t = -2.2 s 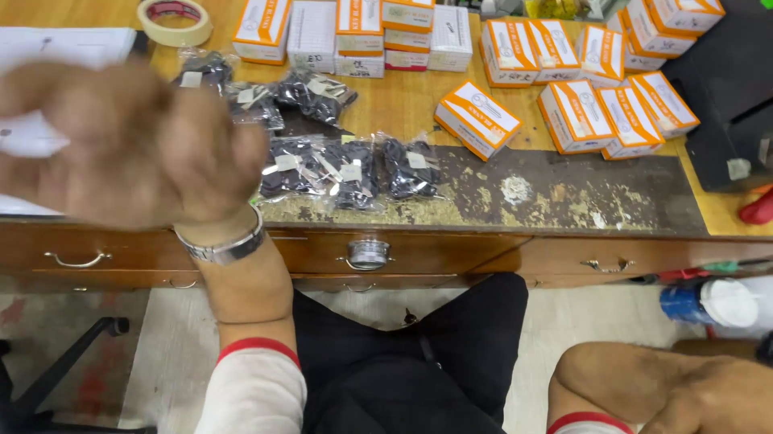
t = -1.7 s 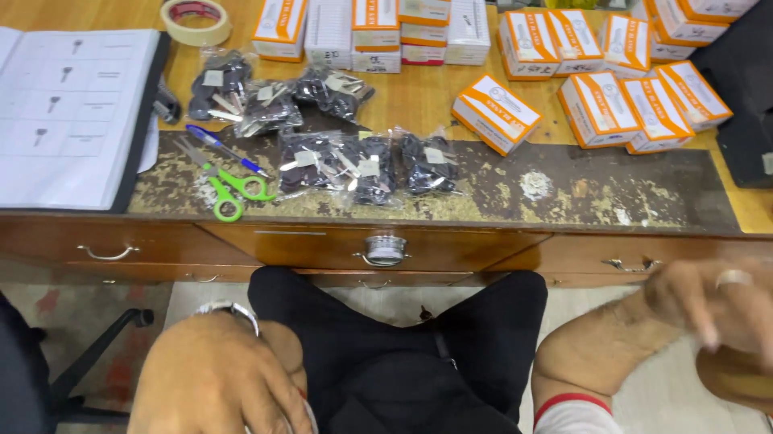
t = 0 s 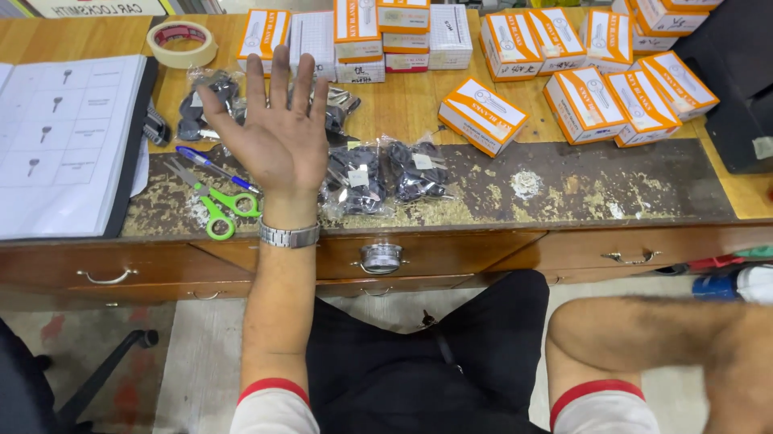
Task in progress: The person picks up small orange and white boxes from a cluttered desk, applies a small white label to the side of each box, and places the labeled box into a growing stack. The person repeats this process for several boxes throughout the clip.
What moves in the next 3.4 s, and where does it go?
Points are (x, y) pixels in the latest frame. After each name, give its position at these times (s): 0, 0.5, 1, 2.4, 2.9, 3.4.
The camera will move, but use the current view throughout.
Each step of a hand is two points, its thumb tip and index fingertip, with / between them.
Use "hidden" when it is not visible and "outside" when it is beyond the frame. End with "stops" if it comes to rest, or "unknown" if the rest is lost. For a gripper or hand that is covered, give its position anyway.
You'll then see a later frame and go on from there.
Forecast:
left hand: (200, 96)/(254, 54) (159, 90)/(216, 52) (374, 9)/(359, 2) (30, 16)/outside (61, 3)/outside outside
right hand: outside (740, 33)/(659, 11) (507, 46)/(503, 34) unknown

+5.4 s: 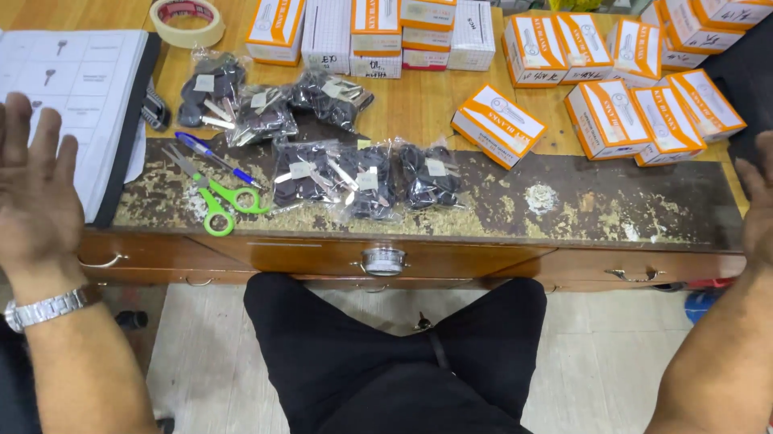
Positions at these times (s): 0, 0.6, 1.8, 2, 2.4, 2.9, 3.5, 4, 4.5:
orange and white key blanks box: (498, 125) (498, 117) (442, 74) (441, 71) (440, 71) (439, 76) (442, 74) (444, 68) (448, 77)
left hand: outside/(5, 97) (439, 54)/(447, 18) (428, 56)/(435, 35) (430, 52)/(426, 32) (432, 57)/(429, 31) (434, 60)/(431, 36) (436, 58)/(430, 38) (432, 52)/(431, 31) (441, 64)/(435, 36)
right hand: (772, 177)/(772, 140) (467, 127)/(489, 66) (475, 99)/(471, 86) (465, 100)/(464, 88) (464, 105)/(465, 98) (464, 99)/(465, 91) (476, 96)/(481, 96) (473, 92)/(474, 81) (469, 106)/(472, 103)

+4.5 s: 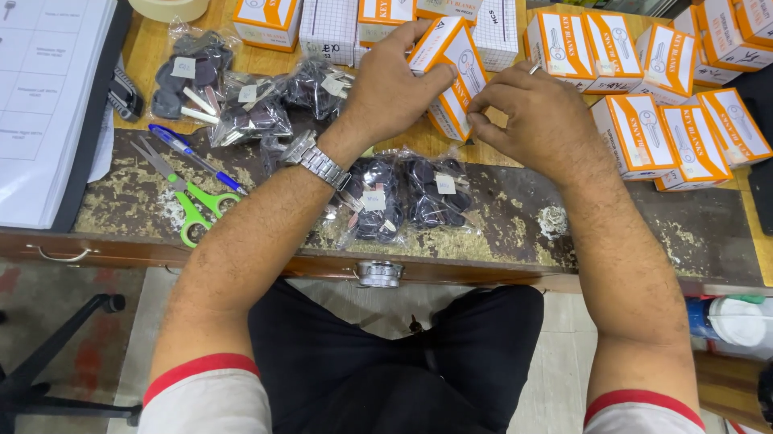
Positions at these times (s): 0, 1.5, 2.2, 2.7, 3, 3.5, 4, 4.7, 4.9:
orange and white key blanks box: (452, 76) (446, 65) (446, 62) (449, 69) (450, 72) stops
left hand: (448, 69)/(442, 33) (438, 52)/(437, 23) (436, 48)/(435, 25) (439, 56)/(437, 25) (442, 65)/(438, 22) (446, 73)/(450, 34) (443, 69)/(449, 41) (437, 63)/(446, 37) (438, 61)/(445, 35)
right hand: (474, 115)/(478, 111) (470, 124)/(476, 102) (467, 121)/(473, 98) (472, 109)/(474, 102) (473, 107)/(474, 108) (481, 117)/(482, 116) (484, 117)/(480, 115) (468, 123)/(465, 101) (466, 122)/(467, 108)

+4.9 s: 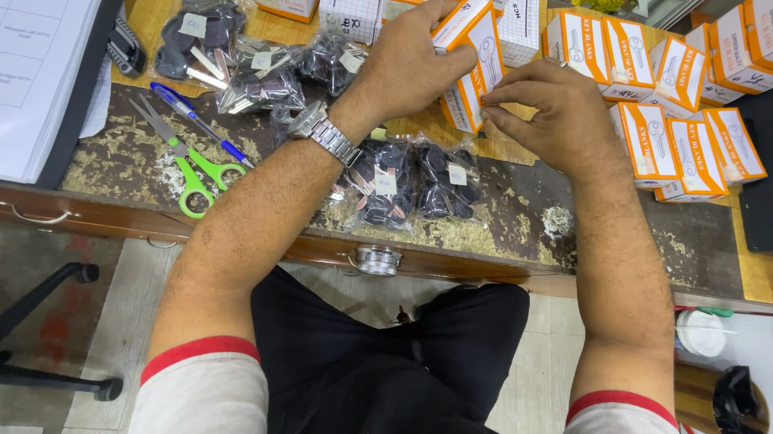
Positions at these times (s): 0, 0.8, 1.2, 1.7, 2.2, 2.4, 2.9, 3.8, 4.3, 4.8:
orange and white key blanks box: (471, 64) (470, 63) (469, 61) (468, 57) (467, 57) (466, 59) (472, 51) (473, 50) (474, 50) (478, 46)
left hand: (466, 46)/(475, 21) (463, 46)/(476, 21) (461, 41)/(469, 18) (457, 32)/(470, 14) (455, 32)/(471, 13) (457, 37)/(468, 19) (456, 21)/(454, 42) (457, 15)/(460, 40) stops
right hand: (484, 113)/(487, 99) (492, 111)/(493, 107) (494, 111)/(497, 110) (501, 110)/(501, 95) (484, 118)/(486, 96) (481, 116)/(484, 99) (515, 88)/(523, 84) (492, 109)/(506, 98) (490, 109)/(508, 100) (486, 108)/(518, 96)

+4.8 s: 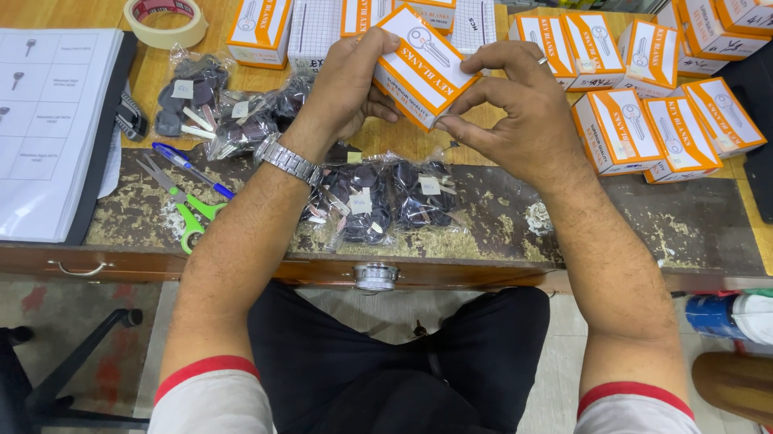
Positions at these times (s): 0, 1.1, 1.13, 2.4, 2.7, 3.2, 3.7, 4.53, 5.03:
orange and white key blanks box: (420, 66) (423, 78) (421, 79) (416, 94) (446, 99) outside outside hidden hidden
left hand: (396, 44)/(407, 61) (399, 48)/(416, 66) (399, 48)/(415, 67) (394, 67)/(409, 86) (379, 51)/(409, 58) outside/(285, 13) outside/(284, 26) (363, 28)/(359, 30) (367, 38)/(360, 42)
right hand: (440, 120)/(463, 105) (439, 125)/(440, 83) (431, 132)/(439, 83) (490, 91)/(470, 83) (490, 106)/(475, 96) outside outside (544, 19)/(554, 11) unknown

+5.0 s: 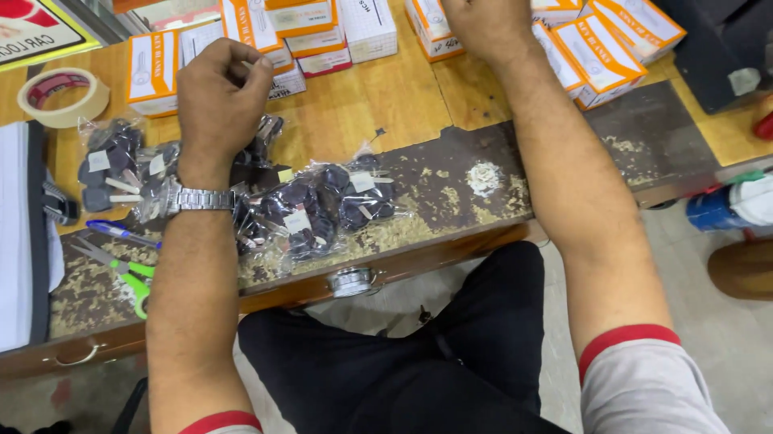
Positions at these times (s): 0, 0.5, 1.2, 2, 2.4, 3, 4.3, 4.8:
orange and white key blanks box: (434, 27) (437, 37) (410, 100) (404, 104) stops
left hand: (266, 62)/(261, 68) (282, 72)/(277, 80) (289, 70)/(283, 76) (300, 67)/(290, 74) (300, 68)/(290, 74) (299, 68)/(286, 72) (302, 69)/(291, 70) (304, 70)/(294, 68)

